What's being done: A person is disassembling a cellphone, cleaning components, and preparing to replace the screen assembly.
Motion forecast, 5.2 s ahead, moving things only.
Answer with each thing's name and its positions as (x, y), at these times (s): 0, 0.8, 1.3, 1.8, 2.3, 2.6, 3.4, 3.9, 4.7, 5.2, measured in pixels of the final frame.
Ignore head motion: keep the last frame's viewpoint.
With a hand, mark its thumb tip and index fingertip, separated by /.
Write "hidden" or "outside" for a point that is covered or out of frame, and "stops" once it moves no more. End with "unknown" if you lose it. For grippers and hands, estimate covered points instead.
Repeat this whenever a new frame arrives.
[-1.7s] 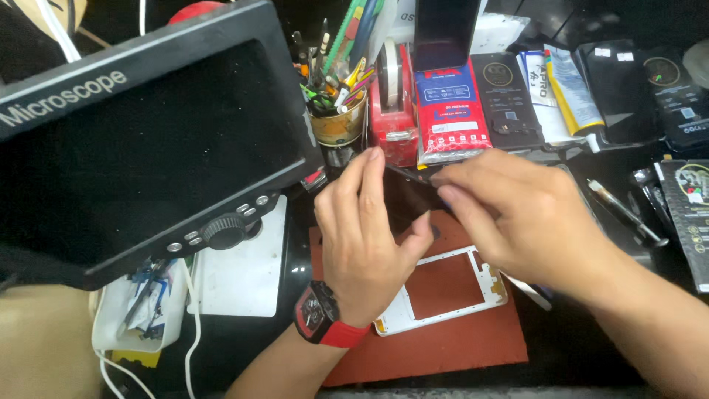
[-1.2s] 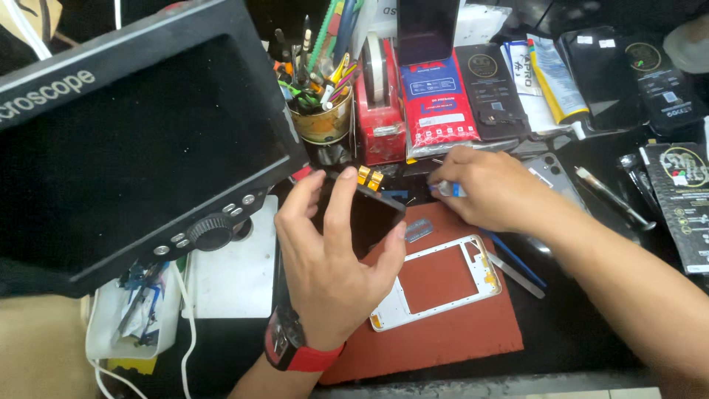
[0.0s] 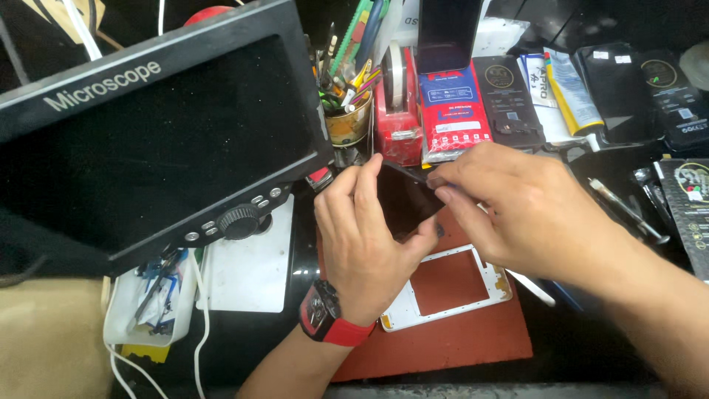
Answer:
left hand: (427, 206)/(374, 158) (431, 203)/(367, 164) (425, 206)/(364, 167) (416, 205)/(373, 164) (424, 206)/(383, 163) (424, 204)/(383, 163) (435, 211)/(374, 167) (422, 208)/(376, 170) (419, 202)/(383, 165) (422, 210)/(412, 190)
right hand: (442, 190)/(436, 181) (453, 193)/(432, 182) (446, 194)/(428, 186) (454, 179)/(448, 172) (459, 186)/(458, 182) (457, 183)/(457, 180) (447, 199)/(443, 186) (441, 190)/(434, 188) (444, 189)/(437, 187) (451, 199)/(437, 190)

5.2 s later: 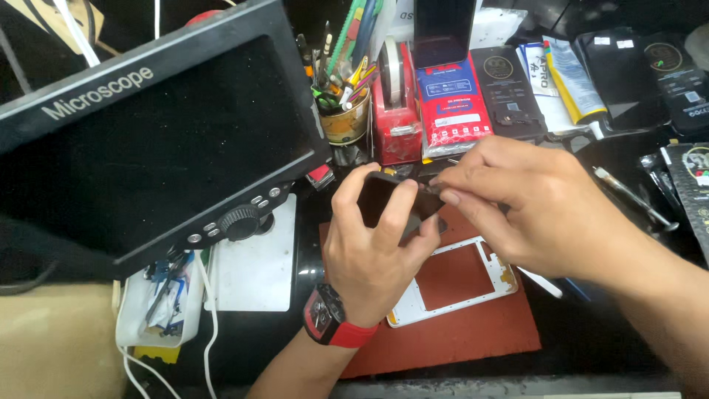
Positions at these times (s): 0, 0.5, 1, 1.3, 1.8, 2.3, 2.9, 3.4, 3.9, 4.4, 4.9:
black phone screen assembly with orange flex cable: (390, 202) (396, 204) (397, 206) (396, 213) (397, 222) (399, 229) (405, 227) (398, 230) (393, 227) (393, 222) (394, 217)
small razor blade: (432, 190) (440, 193) (439, 198) (447, 214) (443, 230) (442, 238) (450, 233) (470, 184) (427, 231) hidden hidden
white phone mid-frame: (451, 282) (451, 282) (451, 282) (451, 282) (451, 282) (451, 282) (451, 282) (451, 282) (451, 282) (452, 291) (459, 300)
left hand: (421, 205)/(408, 186) (425, 209)/(424, 199) (432, 212)/(428, 195) (430, 222)/(423, 208) (425, 228)/(420, 220) (431, 236)/(417, 231) (440, 233)/(427, 231) (438, 231)/(418, 226) (387, 234)/(393, 215) (374, 235)/(392, 209) (418, 212)/(400, 198)
right hand: (448, 194)/(433, 185) (454, 200)/(435, 190) (452, 202)/(436, 191) (469, 212)/(460, 204) (457, 232)/(457, 227) (455, 244)/(448, 228) (463, 244)/(447, 227) (484, 189)/(463, 179) (433, 228)/(430, 215) (407, 251)/(409, 246) (433, 229)/(437, 224)

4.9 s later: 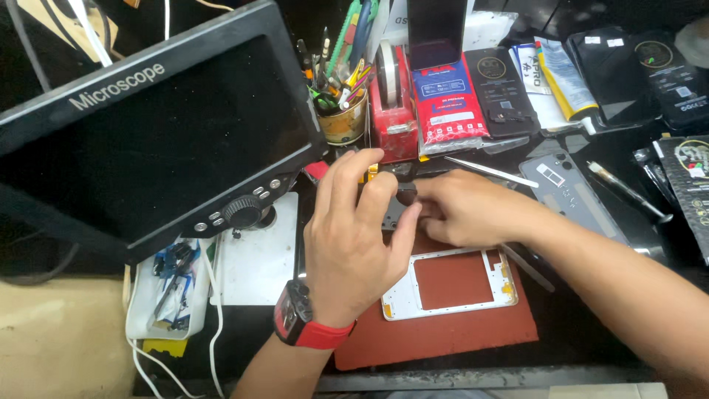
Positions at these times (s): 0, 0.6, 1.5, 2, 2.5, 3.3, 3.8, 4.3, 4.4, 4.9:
black phone screen assembly with orange flex cable: (388, 205) (400, 213) (398, 210) (399, 212) (402, 206) (407, 218) (410, 219) (408, 214) (408, 215) (404, 223)
small razor blade: hidden (427, 215) (421, 209) (418, 206) (425, 197) (425, 226) (422, 224) (424, 214) (425, 216) (428, 222)
left hand: (411, 201)/(392, 186) (412, 207)/(401, 198) (406, 203)/(398, 193) (411, 206)/(399, 199) (418, 203)/(401, 199) (423, 211)/(407, 209) (420, 210)/(408, 211) (416, 212)/(402, 211) (419, 215)/(401, 213) (416, 225)/(397, 220)
right hand: (429, 223)/(434, 218) (451, 225)/(439, 214) (432, 197)/(418, 194) (430, 201)/(420, 198) (434, 199)/(425, 197) (458, 245)/(440, 226) (451, 244)/(436, 222) (436, 219)/(420, 206) (435, 220)/(421, 209) (433, 227)/(425, 231)

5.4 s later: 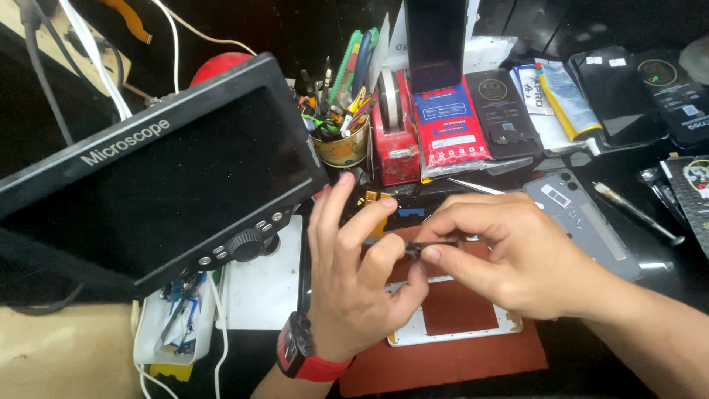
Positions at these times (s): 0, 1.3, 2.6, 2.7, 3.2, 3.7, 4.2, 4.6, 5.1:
black phone screen assembly with orange flex cable: (408, 248) (341, 251) (324, 251) (322, 251) (316, 251) (326, 265) (337, 271) (340, 278) (361, 273)
small razor blade: (424, 246) (341, 249) hidden hidden (323, 250) (339, 260) (346, 267) (345, 277) hidden
left hand: (414, 252)/(396, 247) (347, 256)/(325, 261) (319, 260)/(305, 265) (318, 260)/(305, 262) (311, 272)/(302, 264) (322, 279)/(311, 278) (337, 285)/(324, 279) (338, 283)/(332, 276) (332, 280)/(324, 279)
right hand: (424, 252)/(419, 252) (354, 245)/(349, 241) (331, 262)/(332, 258) (330, 257)/(328, 254) (337, 245)/(332, 246) (345, 261)/(341, 260) (347, 271)/(346, 272) (348, 277)/(344, 279) (423, 156)/(415, 152)

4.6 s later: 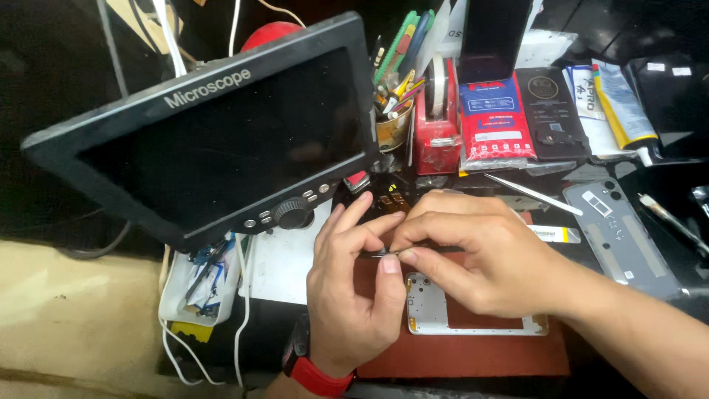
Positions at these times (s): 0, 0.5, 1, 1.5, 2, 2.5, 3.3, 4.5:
black phone screen assembly with orange flex cable: (390, 254) (410, 252) (401, 247) (404, 258) (400, 260) (396, 255) (386, 265) (409, 278)
small razor blade: (397, 253) hidden hidden hidden hidden (447, 138) hidden hidden
white printed plastic sheet: hidden hidden hidden hidden hidden hidden outside (616, 333)
left hand: (388, 259)/(381, 251) (381, 255)/(372, 253) (356, 253)/(347, 247) (357, 266)/(342, 258) (348, 272)/(334, 265) (344, 272)/(336, 268) (332, 278)/(343, 270) (378, 284)/(361, 275)
right hand: (401, 253)/(394, 255) (482, 142)/(472, 138) (545, 143)/(541, 142) (632, 197)/(625, 194) (543, 245)/(539, 238) (472, 147)/(464, 139) outside outside/(564, 396)

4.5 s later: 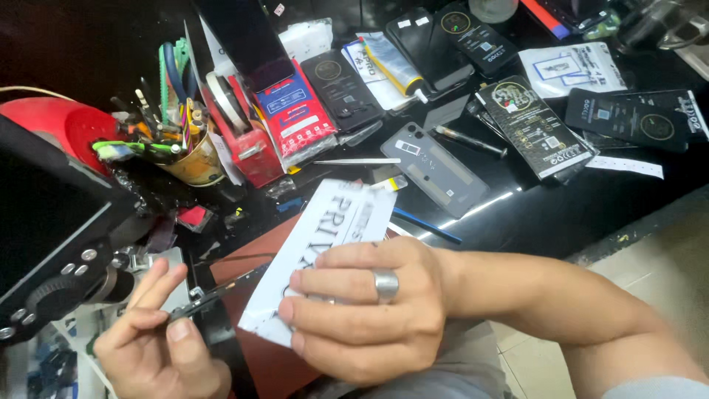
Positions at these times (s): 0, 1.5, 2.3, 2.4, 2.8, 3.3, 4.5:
black phone screen assembly with orange flex cable: (216, 295) (198, 294) (187, 297) (185, 298) (191, 295) (189, 294) (181, 292)
white printed plastic sheet: (321, 260) hidden (218, 326) (216, 327) (206, 336) (223, 313) (226, 304)
left hand: (172, 318)/(157, 317) (161, 311)/(153, 308) (155, 317)/(150, 311) (154, 318)/(150, 312) (156, 317)/(152, 311) (159, 314)/(152, 309) (160, 306)/(158, 299)
right hand: (316, 352)/(301, 336) outside (238, 318)/(222, 305) (233, 323)/(220, 306) (219, 332)/(196, 312) (252, 299)/(209, 296) (250, 283)/(206, 288)

